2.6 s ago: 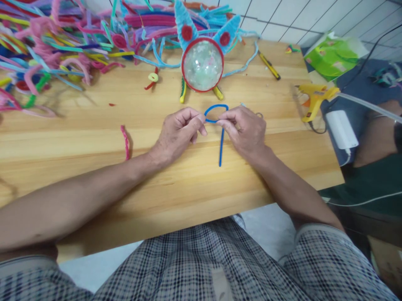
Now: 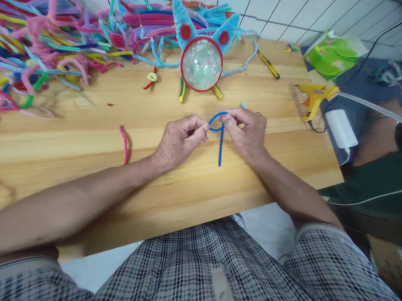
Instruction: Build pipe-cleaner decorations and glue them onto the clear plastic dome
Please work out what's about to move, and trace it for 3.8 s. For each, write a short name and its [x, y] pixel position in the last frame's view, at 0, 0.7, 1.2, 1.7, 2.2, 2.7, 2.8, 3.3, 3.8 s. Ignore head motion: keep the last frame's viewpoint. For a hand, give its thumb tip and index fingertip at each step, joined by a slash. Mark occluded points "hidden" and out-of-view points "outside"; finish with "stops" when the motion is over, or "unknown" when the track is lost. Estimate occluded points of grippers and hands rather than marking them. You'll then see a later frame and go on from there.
blue pipe-cleaner loop: [218, 121] [213, 110] [216, 113] [216, 113] [215, 112] [216, 116] [216, 117] [217, 113] [214, 113]
left hand: [212, 126]/[206, 138] [207, 111]/[200, 126] [206, 115]/[202, 128] [207, 114]/[202, 128] [207, 113]/[201, 127] [210, 115]/[202, 129] [210, 116]/[202, 130] [207, 107]/[200, 126] [204, 110]/[196, 123]
right hand: [221, 113]/[217, 119] [216, 120]/[214, 115] [214, 122]/[213, 119] [211, 125]/[214, 119] [216, 123]/[216, 117] [226, 107]/[227, 118] [225, 106]/[226, 119] [226, 103]/[226, 117] [231, 100]/[226, 115]

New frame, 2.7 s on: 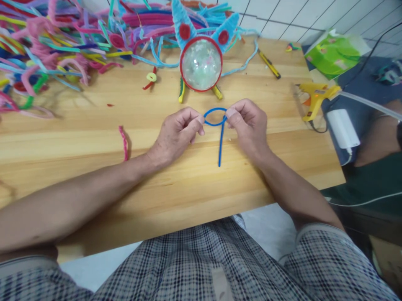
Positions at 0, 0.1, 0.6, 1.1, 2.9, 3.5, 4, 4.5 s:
blue pipe-cleaner loop: [215, 116] [215, 117] [216, 113] [213, 113] [214, 115] [215, 118] [230, 106] [229, 108]
left hand: [209, 115]/[201, 130] [209, 116]/[201, 131] [206, 107]/[199, 126] [203, 110]/[196, 123] [204, 115]/[198, 127] [205, 118]/[200, 129] [190, 102]/[177, 89] [206, 91]/[189, 56]
right hand: [225, 107]/[227, 118] [224, 106]/[226, 119] [226, 103]/[226, 117] [230, 101]/[226, 115] [207, 202]/[190, 197] [221, 115]/[227, 122] [241, 107]/[241, 111] [239, 107]/[239, 112]

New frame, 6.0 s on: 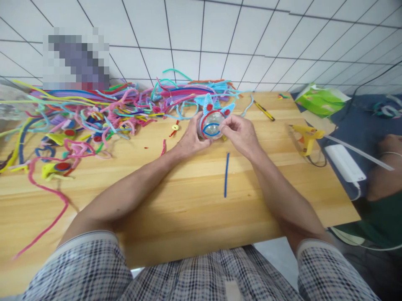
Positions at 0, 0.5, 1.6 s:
left hand: [215, 143]/[206, 114] [202, 132]/[203, 113] [201, 131]/[203, 114]
right hand: [217, 126]/[221, 130] [219, 126]/[222, 130] [216, 124]/[223, 119]

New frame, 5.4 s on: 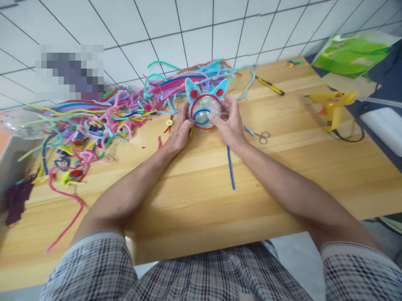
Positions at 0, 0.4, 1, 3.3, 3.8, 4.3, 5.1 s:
blue pipe-cleaner loop: [201, 117] [205, 117] [207, 116] [233, 137] stops
yellow hot glue gun: [333, 105] [333, 105] [333, 105] [319, 83] [225, 123] [219, 136] [222, 136]
right hand: [206, 116]/[219, 94] [208, 117]/[209, 104] [209, 113]/[213, 116] [297, 99]/[297, 97] [228, 132]/[230, 132] [225, 140]/[225, 135] [228, 140]/[230, 136]

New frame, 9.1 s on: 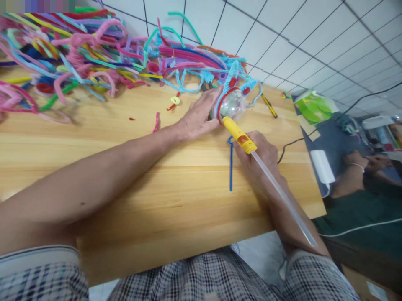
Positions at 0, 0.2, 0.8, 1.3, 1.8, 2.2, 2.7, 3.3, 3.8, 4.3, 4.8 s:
blue pipe-cleaner loop: [231, 140] [231, 140] [231, 140] [231, 140] [231, 140] [231, 140] [231, 140] [231, 140] [233, 143] [242, 118] [231, 112]
yellow hot glue gun: [240, 135] [240, 136] [238, 135] [239, 136] [240, 135] [263, 132] [307, 136] [301, 137] stops
right hand: [235, 142]/[238, 141] [235, 142]/[238, 142] [234, 142]/[238, 139] [233, 142]/[238, 140] [236, 142]/[237, 140] [252, 137]/[253, 140] [291, 135]/[293, 141] [268, 156]/[268, 155] [239, 138]/[238, 140] [250, 109]/[251, 111] [237, 101]/[238, 104]

